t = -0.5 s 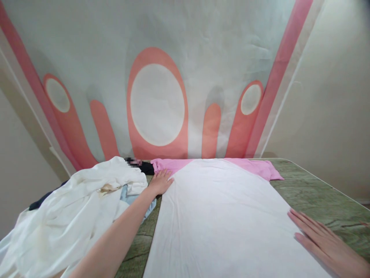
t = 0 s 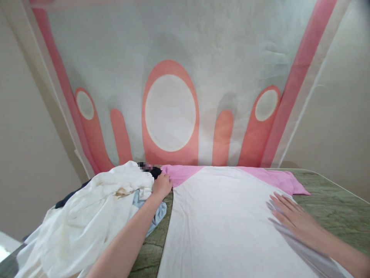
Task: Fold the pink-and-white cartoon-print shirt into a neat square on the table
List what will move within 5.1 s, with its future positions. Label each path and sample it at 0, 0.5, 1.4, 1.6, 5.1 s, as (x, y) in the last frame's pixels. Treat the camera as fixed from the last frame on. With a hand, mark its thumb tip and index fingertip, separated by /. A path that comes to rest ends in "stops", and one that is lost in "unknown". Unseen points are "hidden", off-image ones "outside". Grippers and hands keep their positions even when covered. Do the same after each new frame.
pink-and-white cartoon-print shirt: (227, 215) (227, 212) (229, 210) (230, 209) (271, 246)
right hand: (278, 217)/(273, 200) (270, 208)/(268, 197) (193, 212)/(192, 196) unknown

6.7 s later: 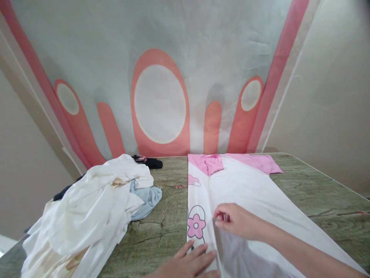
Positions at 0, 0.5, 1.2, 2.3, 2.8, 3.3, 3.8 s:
pink-and-white cartoon-print shirt: (243, 202) (232, 192) (230, 190) (229, 190) (230, 194) (234, 200) (237, 202)
left hand: outside/(219, 272) (200, 165)/(197, 159) (200, 165)/(195, 158) (198, 162)/(197, 157) (208, 169)/(206, 163) (216, 177)/(215, 167) (222, 176)/(221, 164)
right hand: (219, 223)/(216, 222) (210, 160)/(212, 161) (225, 161)/(224, 161) (212, 170)/(210, 163) (241, 183)/(239, 171) (302, 209)/(303, 205) (361, 276)/(363, 266)

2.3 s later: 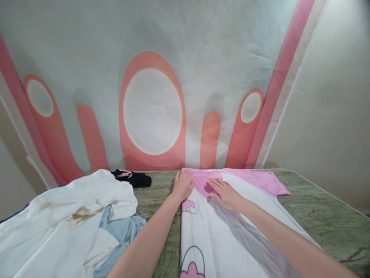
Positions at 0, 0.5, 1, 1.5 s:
pink-and-white cartoon-print shirt: (234, 220) (236, 227) (241, 235) (244, 236)
left hand: (195, 181)/(194, 173) (208, 191)/(204, 181) (218, 202)/(215, 188) (226, 202)/(223, 185)
right hand: (212, 192)/(209, 182) (250, 211)/(245, 195) (331, 253)/(328, 244) outside

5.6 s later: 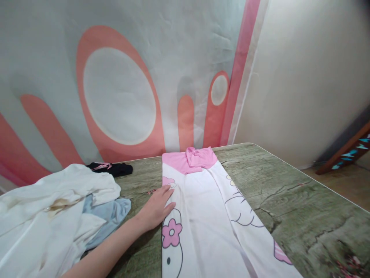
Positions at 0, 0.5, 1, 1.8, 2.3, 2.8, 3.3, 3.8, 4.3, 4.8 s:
pink-and-white cartoon-print shirt: (208, 205) (201, 199) (196, 198) (195, 198) (195, 198) (196, 196) stops
left hand: (174, 202)/(176, 191) (182, 180)/(179, 169) (178, 171)/(174, 163) unknown

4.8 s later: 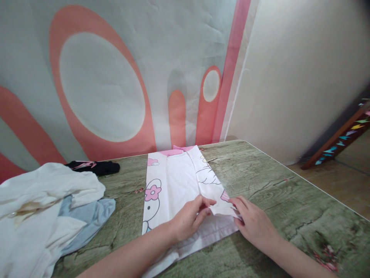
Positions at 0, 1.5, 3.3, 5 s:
pink-and-white cartoon-print shirt: (184, 195) (186, 200) (185, 197) (184, 202)
left hand: (210, 211)/(211, 211) (143, 259)/(139, 236) (148, 265)/(158, 257) unknown
right hand: (240, 216)/(228, 204) (241, 239)/(234, 234) (271, 191)/(265, 181) (205, 218)/(197, 198)

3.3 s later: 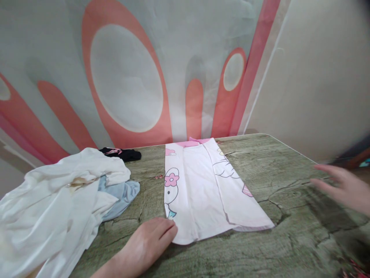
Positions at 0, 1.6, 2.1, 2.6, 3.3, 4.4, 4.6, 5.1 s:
pink-and-white cartoon-print shirt: (203, 185) (201, 190) (201, 194) (201, 194) (203, 182) stops
right hand: (300, 188)/(292, 176) (222, 206)/(214, 188) (229, 220)/(218, 198) (236, 246)/(222, 226) (216, 136)/(214, 136) (210, 130)/(212, 131) (210, 129)/(213, 130) (208, 138)/(209, 138)

